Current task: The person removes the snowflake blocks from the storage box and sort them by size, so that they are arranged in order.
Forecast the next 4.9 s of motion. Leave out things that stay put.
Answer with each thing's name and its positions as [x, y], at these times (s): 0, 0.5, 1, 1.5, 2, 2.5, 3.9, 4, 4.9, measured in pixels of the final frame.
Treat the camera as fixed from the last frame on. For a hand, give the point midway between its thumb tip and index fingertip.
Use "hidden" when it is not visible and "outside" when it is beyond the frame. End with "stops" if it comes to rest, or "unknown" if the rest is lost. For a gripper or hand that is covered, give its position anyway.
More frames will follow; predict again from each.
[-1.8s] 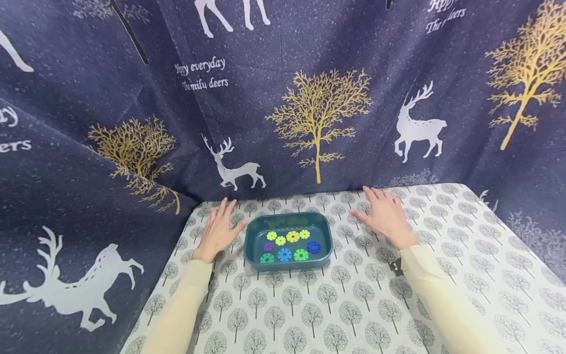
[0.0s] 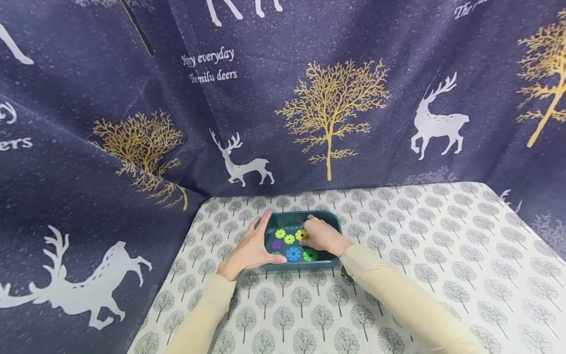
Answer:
large yellow snowflake block: [301, 235] [299, 238] [301, 234] [310, 227] [321, 224] [340, 227] [352, 239] stops
right hand: [302, 242] [300, 244] [303, 241] [308, 231] [319, 229] [340, 232] [351, 245] [352, 245] [347, 236]

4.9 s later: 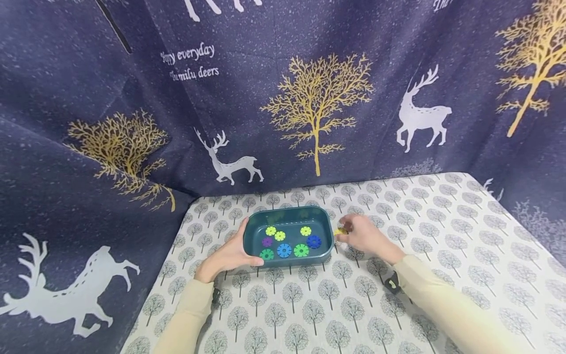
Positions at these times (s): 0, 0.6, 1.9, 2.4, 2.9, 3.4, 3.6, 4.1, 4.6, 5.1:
right hand: [336, 231] [309, 233] [299, 253] [301, 255] [299, 254] [305, 250] [304, 251] [307, 252] [307, 253] [301, 251]

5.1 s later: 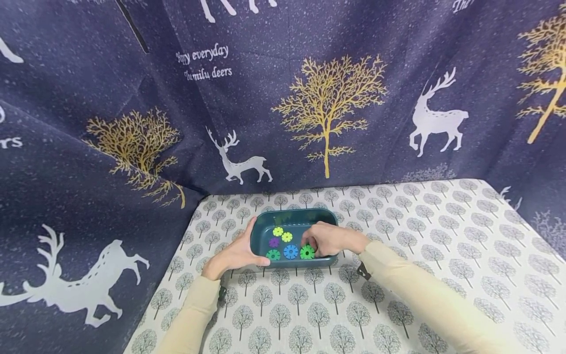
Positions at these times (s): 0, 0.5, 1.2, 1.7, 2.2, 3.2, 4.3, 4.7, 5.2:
light green snowflake block: [308, 253] [306, 245] [321, 238] [343, 233] [363, 230] [365, 237] stops
right hand: [309, 253] [306, 249] [321, 242] [344, 238] [364, 234] [366, 241] [360, 230] [343, 227] [315, 233]

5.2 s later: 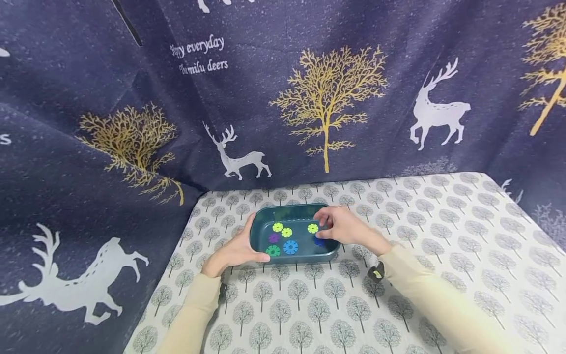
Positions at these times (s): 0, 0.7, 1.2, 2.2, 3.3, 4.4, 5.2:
light blue snowflake block: [290, 247] [290, 247] [290, 247] [288, 249] [290, 246] [312, 232] [337, 225]
right hand: [314, 229] [293, 242] [289, 249] [288, 252] [288, 247] [310, 235] [337, 228]

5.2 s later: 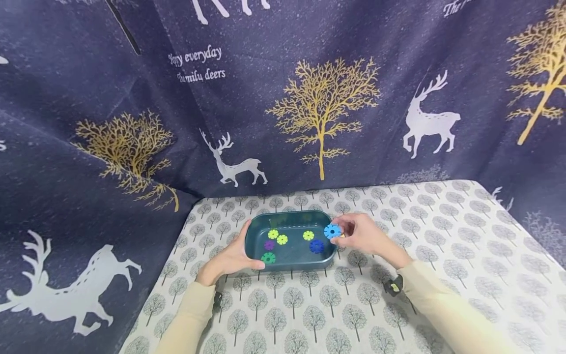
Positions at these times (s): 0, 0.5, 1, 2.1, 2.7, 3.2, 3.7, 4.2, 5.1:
light blue snowflake block: [333, 231] [355, 231] [375, 234] [375, 237] stops
right hand: [332, 234] [355, 233] [373, 234] [374, 239] [373, 235] [360, 227] [332, 231] [304, 237] [272, 255]

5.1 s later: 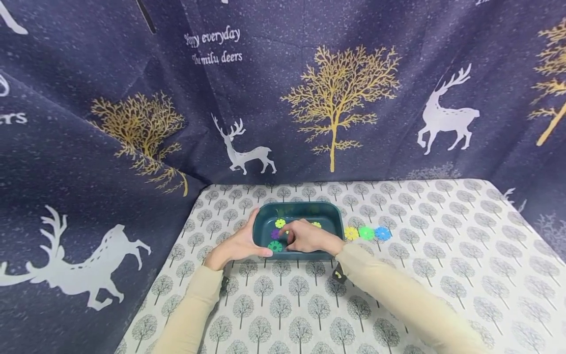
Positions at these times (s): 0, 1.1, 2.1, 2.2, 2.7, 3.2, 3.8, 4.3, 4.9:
dark green snowflake block: [275, 247] [275, 247] [275, 248] [275, 248] [278, 248] [279, 248] [281, 245] [285, 241] [293, 233]
right hand: [280, 245] [275, 248] [279, 251] [279, 251] [276, 251] [279, 251] [280, 248] [282, 244] [293, 237]

